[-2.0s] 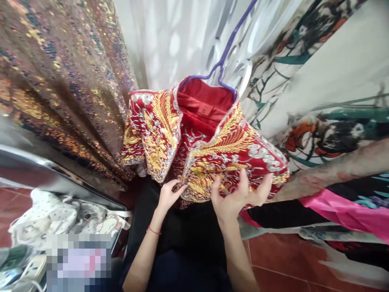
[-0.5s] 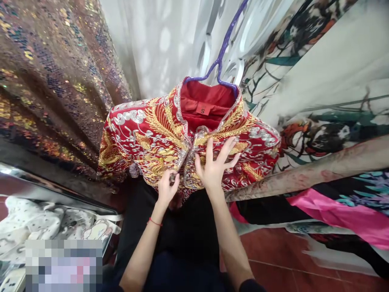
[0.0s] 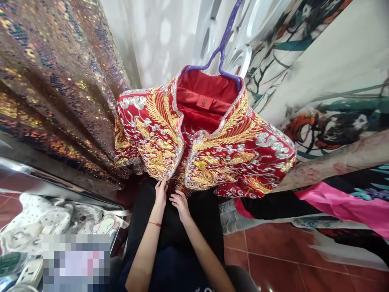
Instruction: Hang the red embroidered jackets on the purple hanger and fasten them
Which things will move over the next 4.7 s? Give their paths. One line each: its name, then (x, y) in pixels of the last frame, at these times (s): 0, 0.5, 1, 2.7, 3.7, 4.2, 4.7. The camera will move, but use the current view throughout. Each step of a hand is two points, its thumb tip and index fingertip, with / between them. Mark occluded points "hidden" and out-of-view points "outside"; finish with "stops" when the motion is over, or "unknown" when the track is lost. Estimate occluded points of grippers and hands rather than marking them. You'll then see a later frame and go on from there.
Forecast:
left hand: (166, 178)/(165, 179) (171, 186)/(170, 184) (174, 188)/(173, 183) (177, 195)/(176, 192) (178, 193)/(177, 187) (180, 194)/(178, 186) (178, 190)/(177, 185)
right hand: (174, 193)/(174, 192) (180, 190)/(183, 193) (187, 187)/(186, 190) (179, 196)/(181, 192) (179, 197)/(181, 194) (181, 196)/(185, 203) (179, 195)/(180, 199)

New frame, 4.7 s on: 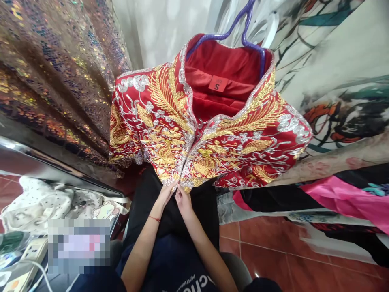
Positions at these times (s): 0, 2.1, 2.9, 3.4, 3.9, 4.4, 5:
red and gold embroidered jacket: (204, 126) (199, 133) (197, 131) (196, 133) (198, 139) (196, 139) (198, 130)
right hand: (178, 185)/(180, 189) (183, 163)/(179, 167) (187, 143)/(182, 149) (195, 128)/(187, 136) (193, 126)/(189, 144) (279, 129)/(274, 119) (277, 114)/(274, 127)

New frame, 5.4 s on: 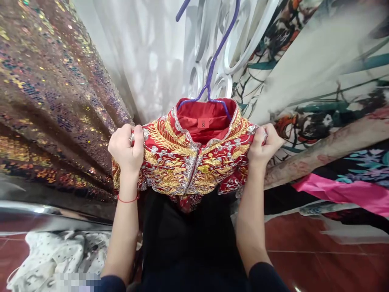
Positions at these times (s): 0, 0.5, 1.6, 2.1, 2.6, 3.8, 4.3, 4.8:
red and gold embroidered jacket: (194, 156) (199, 154) (200, 166) (204, 170) (206, 174) (194, 155) (195, 153) (199, 153)
left hand: (138, 126)/(136, 142) (135, 127)/(135, 143) (151, 149)/(139, 134) (195, 158)/(201, 140) (200, 155)/(194, 156) (186, 187)/(184, 193) (180, 199)/(176, 207) (159, 201)/(161, 216)
right hand: (259, 129)/(255, 140) (260, 128)/(252, 133) (190, 188)/(182, 181) (198, 153)/(192, 158) (202, 157)/(198, 166) (187, 195)/(186, 201) (183, 198)/(182, 205) (196, 195)/(192, 198)

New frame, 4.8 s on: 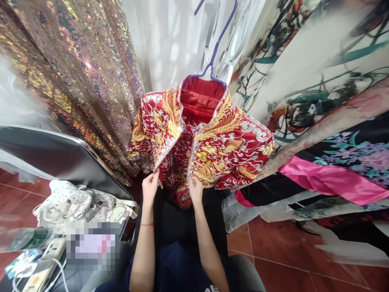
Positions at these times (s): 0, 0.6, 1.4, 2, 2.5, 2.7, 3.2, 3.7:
red and gold embroidered jacket: (201, 136) (202, 140) (206, 149) (231, 176) (256, 235) (234, 217) (214, 253) (197, 269)
left hand: (159, 171)/(158, 184) (175, 141)/(154, 123) (161, 107)/(154, 112) (156, 102)/(153, 115) (162, 127)/(159, 119) (195, 199)/(197, 181) (182, 196)/(183, 182) (164, 216)/(176, 207)
right hand: (192, 173)/(188, 177) (218, 118)/(229, 112) (220, 116)/(223, 114) (284, 127)/(275, 129) (275, 180)/(261, 177) (210, 174)/(208, 171) (243, 182)/(251, 159) (210, 203)/(208, 188)

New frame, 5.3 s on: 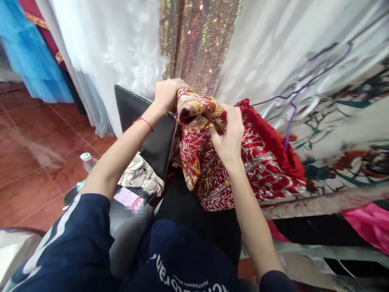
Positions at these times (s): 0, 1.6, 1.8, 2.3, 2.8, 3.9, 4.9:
red and gold embroidered jacket: (196, 130) (144, 106) stops
red embroidered skirt: (252, 166) (247, 157) (243, 150) (262, 148) (250, 154) (249, 155) (266, 152)
right hand: (213, 124)/(213, 107) (252, 139)/(247, 136) (269, 134)/(263, 137) (242, 129)/(241, 128) (263, 164)/(258, 164) (270, 160)/(260, 169) (238, 131)/(233, 141)

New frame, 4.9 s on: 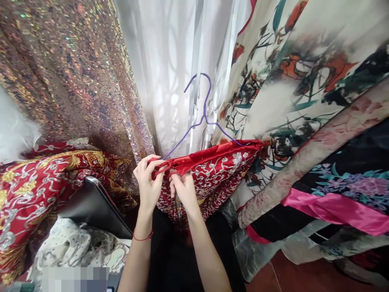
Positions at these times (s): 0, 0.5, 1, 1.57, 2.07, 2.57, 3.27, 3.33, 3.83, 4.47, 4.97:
red embroidered skirt: (204, 180) (204, 184) (202, 184) (202, 186) (197, 183) (198, 181) (190, 186) (191, 190) (194, 201) (190, 214) (169, 262)
left hand: (162, 167)/(165, 164) (162, 165)/(165, 164) (168, 167)/(164, 166) (162, 158)/(161, 160) (151, 154)/(149, 155) (152, 152)/(140, 141) (146, 155)/(148, 157) (147, 158)/(149, 160) (173, 180)/(165, 171) (183, 211)/(179, 197) (164, 193)/(158, 203)

